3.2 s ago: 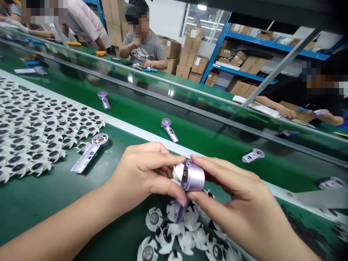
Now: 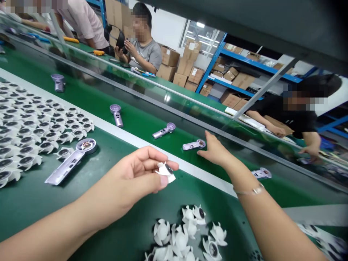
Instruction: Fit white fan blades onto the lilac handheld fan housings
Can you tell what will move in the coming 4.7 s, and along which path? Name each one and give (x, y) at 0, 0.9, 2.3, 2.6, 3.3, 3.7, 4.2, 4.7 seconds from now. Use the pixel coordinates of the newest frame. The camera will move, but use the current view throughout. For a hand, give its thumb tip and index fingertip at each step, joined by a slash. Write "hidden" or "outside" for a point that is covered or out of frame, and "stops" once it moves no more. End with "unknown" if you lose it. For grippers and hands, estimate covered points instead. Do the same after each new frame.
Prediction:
lilac fan housing: (194, 145) (184, 202) (128, 116) stops
lilac fan housing: (262, 174) (262, 174) (262, 174) (262, 174) (262, 174) (262, 174) (197, 143) (196, 197)
white fan blade: (166, 172) (173, 185) hidden hidden hidden hidden hidden hidden
white fan blade: hidden hidden hidden (167, 216) (188, 204) (184, 205) (175, 184) (177, 184)
left hand: (172, 175)/(170, 166) (167, 191)/(180, 177) unknown
right hand: (198, 152)/(203, 133) (188, 202)/(192, 175) (262, 228)/(252, 225) (255, 224)/(247, 226) (203, 208)/(201, 217) (200, 212)/(190, 215) (204, 147)/(204, 138) (206, 196)/(206, 174)

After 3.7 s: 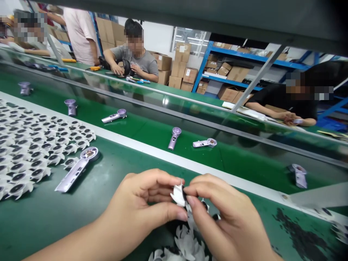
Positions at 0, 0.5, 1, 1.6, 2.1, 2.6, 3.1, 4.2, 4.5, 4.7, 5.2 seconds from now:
lilac fan housing: (204, 144) (196, 140) (189, 185) (184, 209) (184, 204) (184, 207) (181, 203) (210, 148) stops
white fan blade: (179, 195) (170, 177) (168, 174) (174, 190) (172, 194) (171, 195) (172, 195) hidden hidden hidden hidden
white fan blade: hidden hidden hidden hidden hidden hidden hidden (172, 202) (160, 195) (169, 179) (182, 201)
left hand: (186, 212)/(183, 189) (180, 190)/(172, 171) (173, 187)/(173, 167) (177, 212)/(185, 177) (176, 212)/(181, 180) (173, 217)/(178, 182) (175, 218)/(180, 181) (171, 206)/(176, 204) (166, 196)/(172, 186) (176, 184)/(175, 169) (190, 230)/(189, 192)
right hand: (194, 201)/(184, 203) (204, 143)/(202, 134) (202, 186)/(200, 165) (188, 213)/(180, 177) (191, 207)/(177, 179) (191, 212)/(177, 179) (190, 211)/(180, 173) (264, 207)/(257, 207) (257, 212)/(252, 217) (242, 197)/(241, 205) (195, 201)/(195, 210)

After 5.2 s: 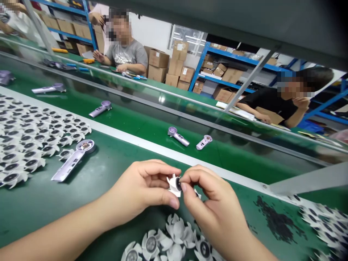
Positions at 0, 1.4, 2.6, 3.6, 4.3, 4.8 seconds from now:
lilac fan housing: (204, 142) (195, 139) (171, 184) (206, 139) stops
white fan blade: (175, 185) (166, 171) (167, 183) hidden hidden hidden
white fan blade: (170, 192) (170, 192) hidden (169, 190) (159, 182) (176, 186)
left hand: (180, 207)/(181, 177) (169, 186)/(171, 160) (174, 200)/(176, 176) (168, 189)/(176, 189) (164, 187)/(166, 178) (180, 203)/(183, 173)
right hand: (186, 185)/(186, 192) (199, 151)/(201, 144) (178, 195)/(179, 171) (256, 187)/(250, 185) (262, 224)/(255, 228) (187, 181)/(184, 188)

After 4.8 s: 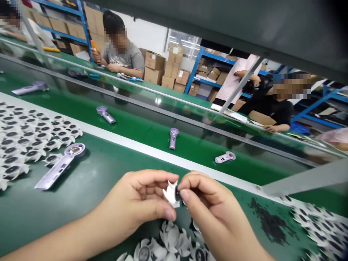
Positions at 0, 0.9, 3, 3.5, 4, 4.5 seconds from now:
lilac fan housing: (225, 157) (225, 157) (186, 173) (184, 143) stops
white fan blade: (172, 194) (164, 183) (182, 156) hidden hidden hidden
white fan blade: (190, 201) (190, 201) (190, 201) (190, 201) (183, 191) (180, 178)
left hand: (176, 212)/(179, 179) (170, 201)/(171, 175) (165, 183)/(165, 163) (178, 201)/(193, 186) (184, 195)/(190, 183) (186, 188)/(185, 179)
right hand: (183, 188)/(180, 196) (190, 187)/(178, 172) (183, 166)/(190, 150) (240, 176)/(239, 171) (267, 242)/(254, 236) (234, 200)/(231, 203)

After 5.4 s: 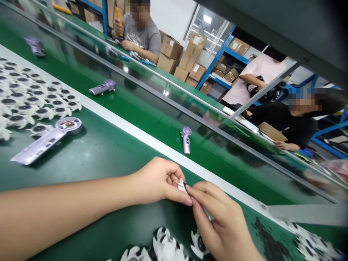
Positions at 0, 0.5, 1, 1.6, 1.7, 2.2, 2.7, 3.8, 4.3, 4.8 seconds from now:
lilac fan housing: (48, 141) (113, 139) (170, 137) (205, 173) (205, 172) (206, 176) (203, 173) (262, 165) stops
white fan blade: (182, 186) (177, 165) (181, 165) (189, 164) (188, 166) (190, 169) (187, 169) hidden hidden hidden
white fan blade: hidden hidden hidden hidden hidden hidden hidden (180, 191) (191, 186) (206, 179)
left hand: (193, 209)/(184, 188) (183, 181)/(174, 166) (189, 161)/(185, 162) (194, 176)/(197, 164) (192, 178)/(190, 159) (191, 181)/(190, 167) (193, 171)/(194, 171) (191, 205)/(195, 193) unknown

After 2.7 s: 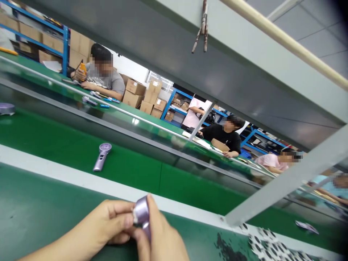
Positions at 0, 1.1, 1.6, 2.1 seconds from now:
lilac fan housing: (144, 216) (183, 193) stops
white fan blade: hidden (143, 250) (154, 239) (168, 226)
left hand: (138, 216)/(146, 213) outside/(151, 240) unknown
right hand: (143, 233)/(148, 196) (184, 250)/(179, 239) outside (204, 253)/(200, 257)

